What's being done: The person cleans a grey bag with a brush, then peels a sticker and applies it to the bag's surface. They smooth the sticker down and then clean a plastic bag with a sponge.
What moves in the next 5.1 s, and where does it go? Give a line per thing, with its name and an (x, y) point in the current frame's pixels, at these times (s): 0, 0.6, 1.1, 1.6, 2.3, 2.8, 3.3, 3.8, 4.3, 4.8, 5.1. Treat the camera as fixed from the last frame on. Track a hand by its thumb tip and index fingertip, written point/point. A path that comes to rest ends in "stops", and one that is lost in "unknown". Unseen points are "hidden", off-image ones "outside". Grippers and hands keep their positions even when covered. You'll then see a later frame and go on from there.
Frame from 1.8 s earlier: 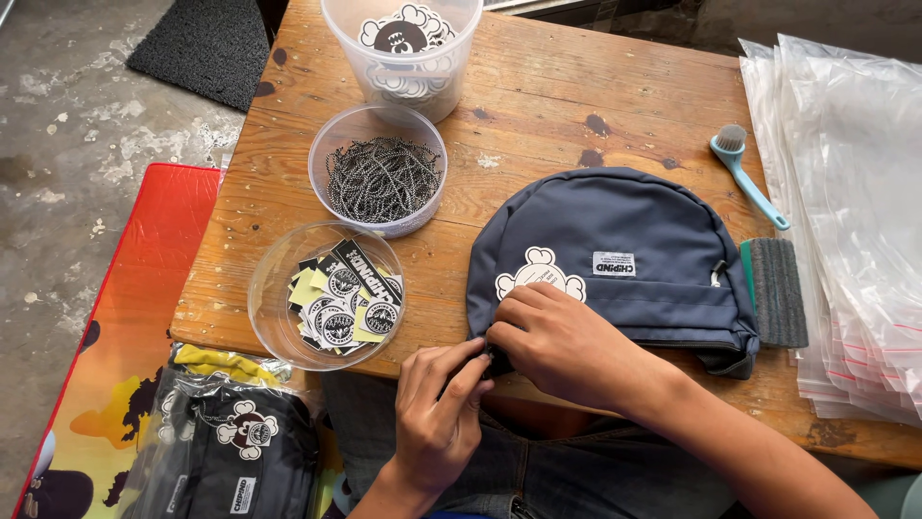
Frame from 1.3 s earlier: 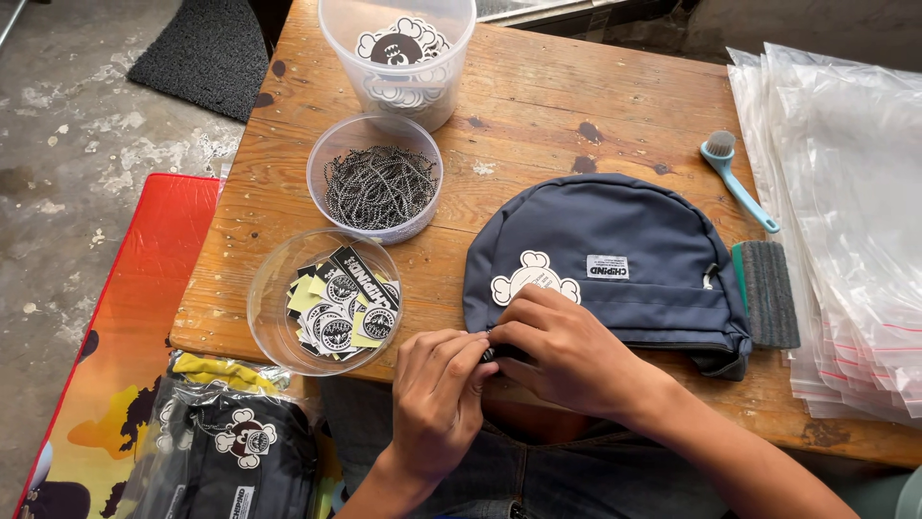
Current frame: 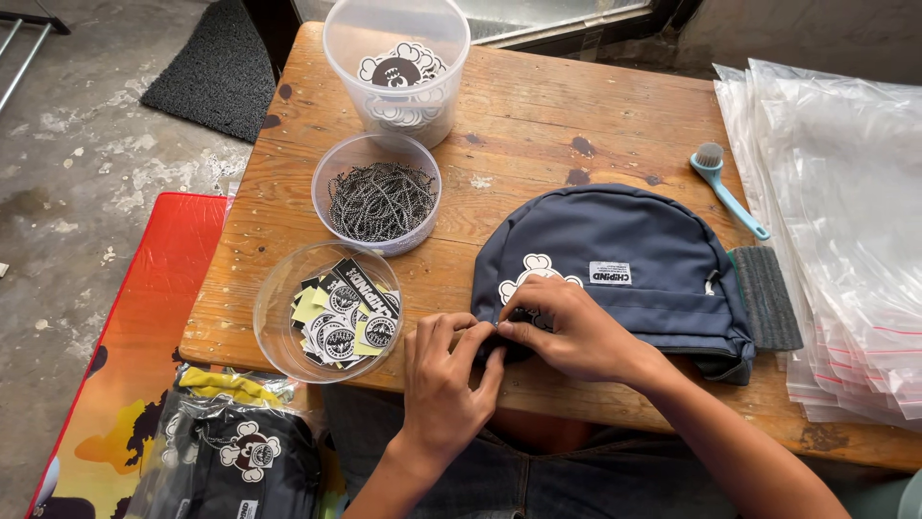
left hand: (498, 348)/(493, 330) (498, 329)/(497, 317) (497, 335)/(495, 325) (494, 335)/(495, 324) (495, 338)/(495, 328) (496, 340)/(495, 330) (494, 341)/(497, 329) (495, 342)/(496, 328) (491, 341)/(493, 329) (493, 373)/(498, 341) (498, 353)/(498, 353)
right hand: (498, 328)/(503, 327) (500, 303)/(504, 315) (519, 288)/(510, 270) (523, 324)/(514, 321) (509, 327)/(512, 327) (506, 332)/(493, 295) (506, 337)/(503, 327) (513, 363)/(493, 333) (496, 331)/(502, 327) (500, 341)/(504, 337) (533, 319)/(520, 305)

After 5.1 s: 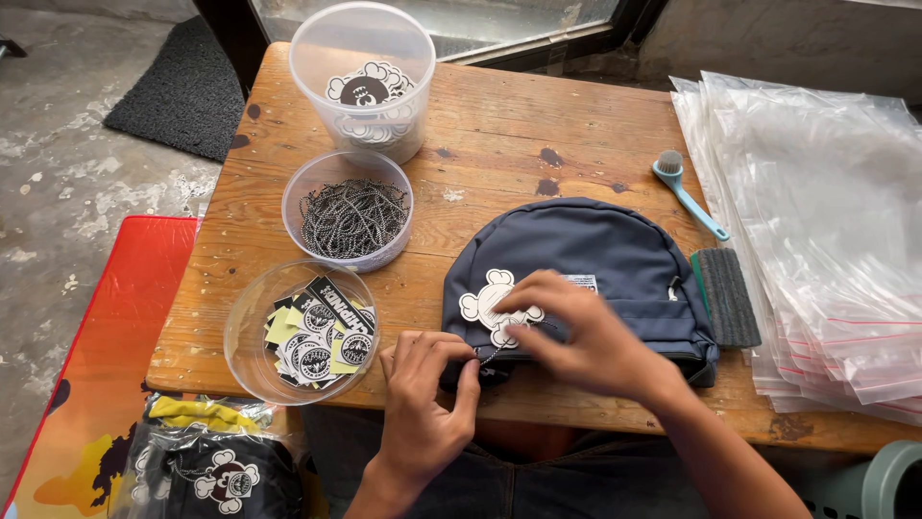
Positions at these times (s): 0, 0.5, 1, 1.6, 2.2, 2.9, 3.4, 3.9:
left hand: (475, 364)/(475, 364) (480, 358)/(482, 361) (493, 365)/(496, 363) (490, 377)/(490, 375) (480, 375)/(482, 375) (476, 359)/(481, 360) (477, 352)/(477, 352) (480, 351)/(479, 348)
right hand: (507, 328)/(494, 315) (543, 334)/(551, 332) (548, 308)/(553, 313) (524, 309)/(528, 314) (514, 302)/(514, 302) (499, 346)/(509, 348) (490, 335)/(502, 331) (535, 343)/(538, 313)

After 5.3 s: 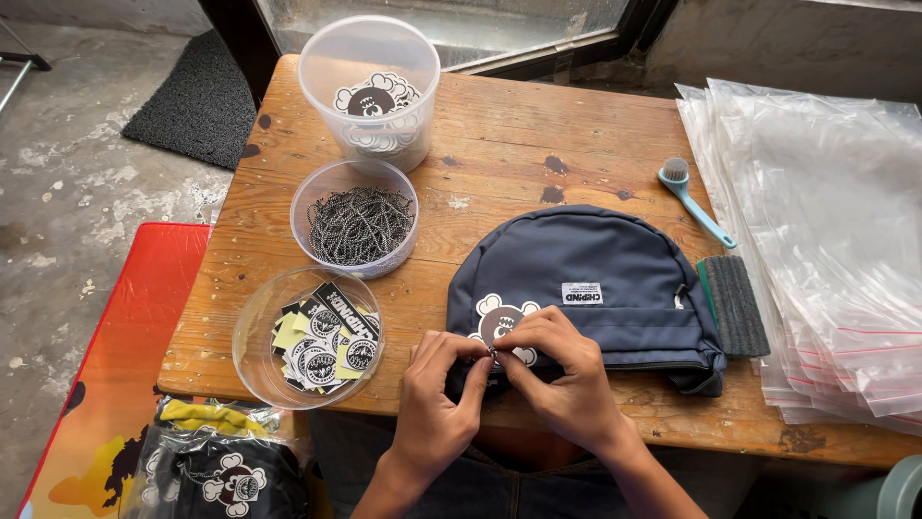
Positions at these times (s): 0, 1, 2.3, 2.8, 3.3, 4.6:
right hand: (499, 352)/(497, 345) (494, 366)/(499, 367) (499, 358)/(501, 355) (494, 366)/(507, 362) (492, 369)/(498, 379) (497, 364)/(497, 375)

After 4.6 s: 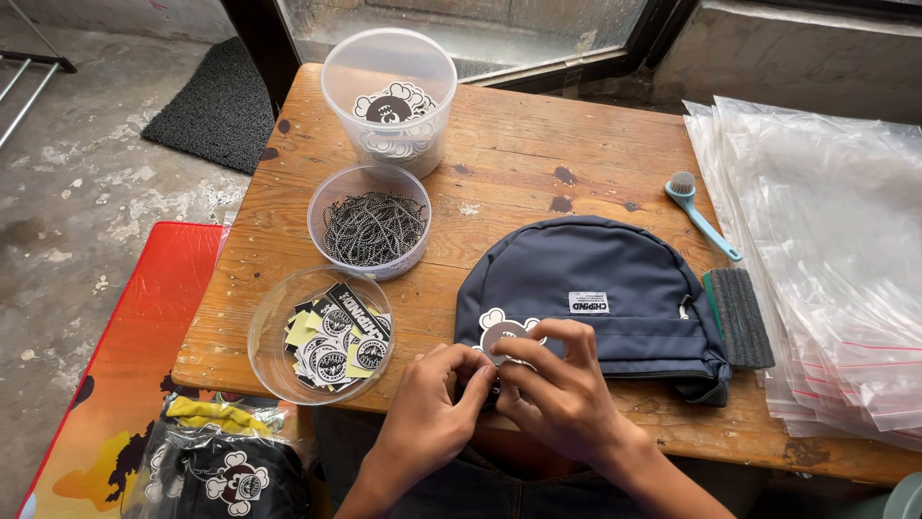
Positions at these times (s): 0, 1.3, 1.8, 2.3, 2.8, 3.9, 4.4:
right hand: (506, 366)/(506, 377) (499, 360)/(506, 357) stops

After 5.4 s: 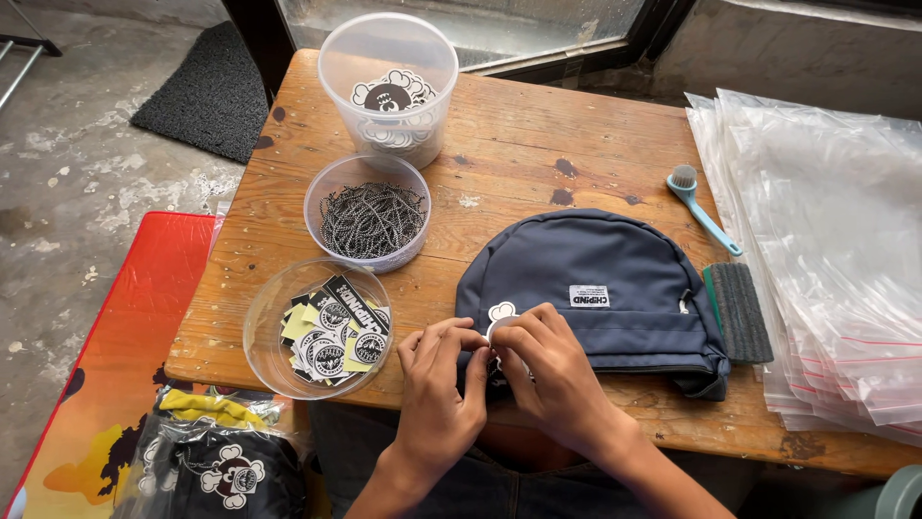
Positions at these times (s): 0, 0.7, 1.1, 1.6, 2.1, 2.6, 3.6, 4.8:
navy blue zip bag: (591, 296) (591, 296) (593, 298) (580, 297) (607, 294) (611, 292) (594, 277) (590, 276)
skull-and-crossbones tag with chain: (509, 336) (509, 336) (514, 313) stops
small light blue brush: (702, 211) (702, 211) (702, 211) (702, 211) (702, 211) (702, 211) (602, 299) (568, 236)
left hand: (481, 353)/(486, 350) (486, 356)/(486, 356) (478, 355)/(474, 325) (492, 343)/(451, 297) (498, 335)/(468, 289) (488, 338)/(467, 296) (502, 345)/(496, 301) (499, 345)/(495, 301)
right hand: (499, 344)/(493, 348) (508, 358)/(507, 344) (523, 355)/(516, 320) (645, 308)/(703, 279) (712, 287)/(737, 293) (720, 289)/(760, 282) (613, 314)/(610, 304) (581, 255)/(575, 243)

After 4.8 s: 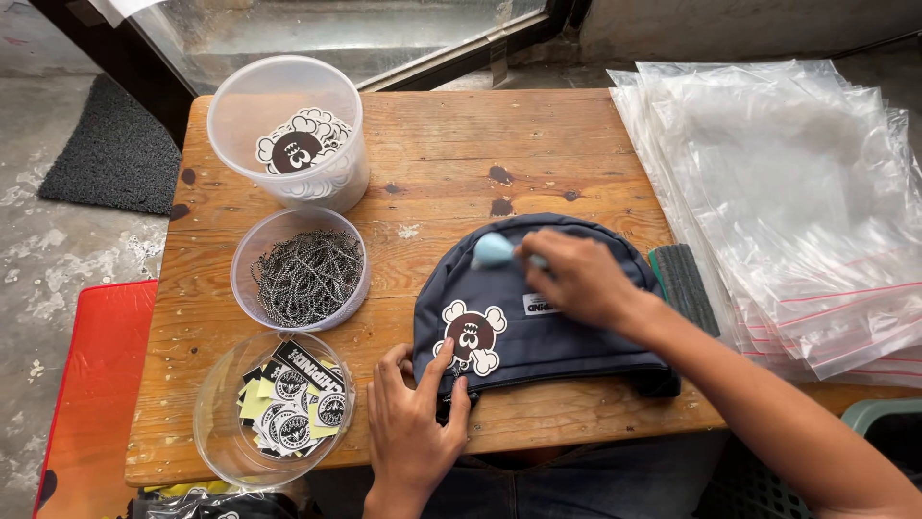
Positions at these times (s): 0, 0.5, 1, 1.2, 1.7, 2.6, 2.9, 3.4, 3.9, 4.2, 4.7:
small light blue brush: (511, 255) (553, 292) (574, 296) (613, 250) (643, 297) (730, 288) (656, 179) (661, 171) stops
grey and green sponge: (683, 288) (683, 288) (683, 288) (683, 288) (683, 288) (683, 288) (683, 288) (683, 288) (702, 289) (695, 197) (561, 113)
right hand: (528, 271)/(520, 260) (573, 309)/(570, 305) (588, 311)/(587, 300) (623, 270)/(621, 258) (649, 318)/(648, 306) (718, 296)/(714, 275) (664, 212)/(652, 195) (651, 249)/(688, 230) (688, 321)/(732, 287) (686, 218)/(728, 169) (589, 91)/(585, 76)

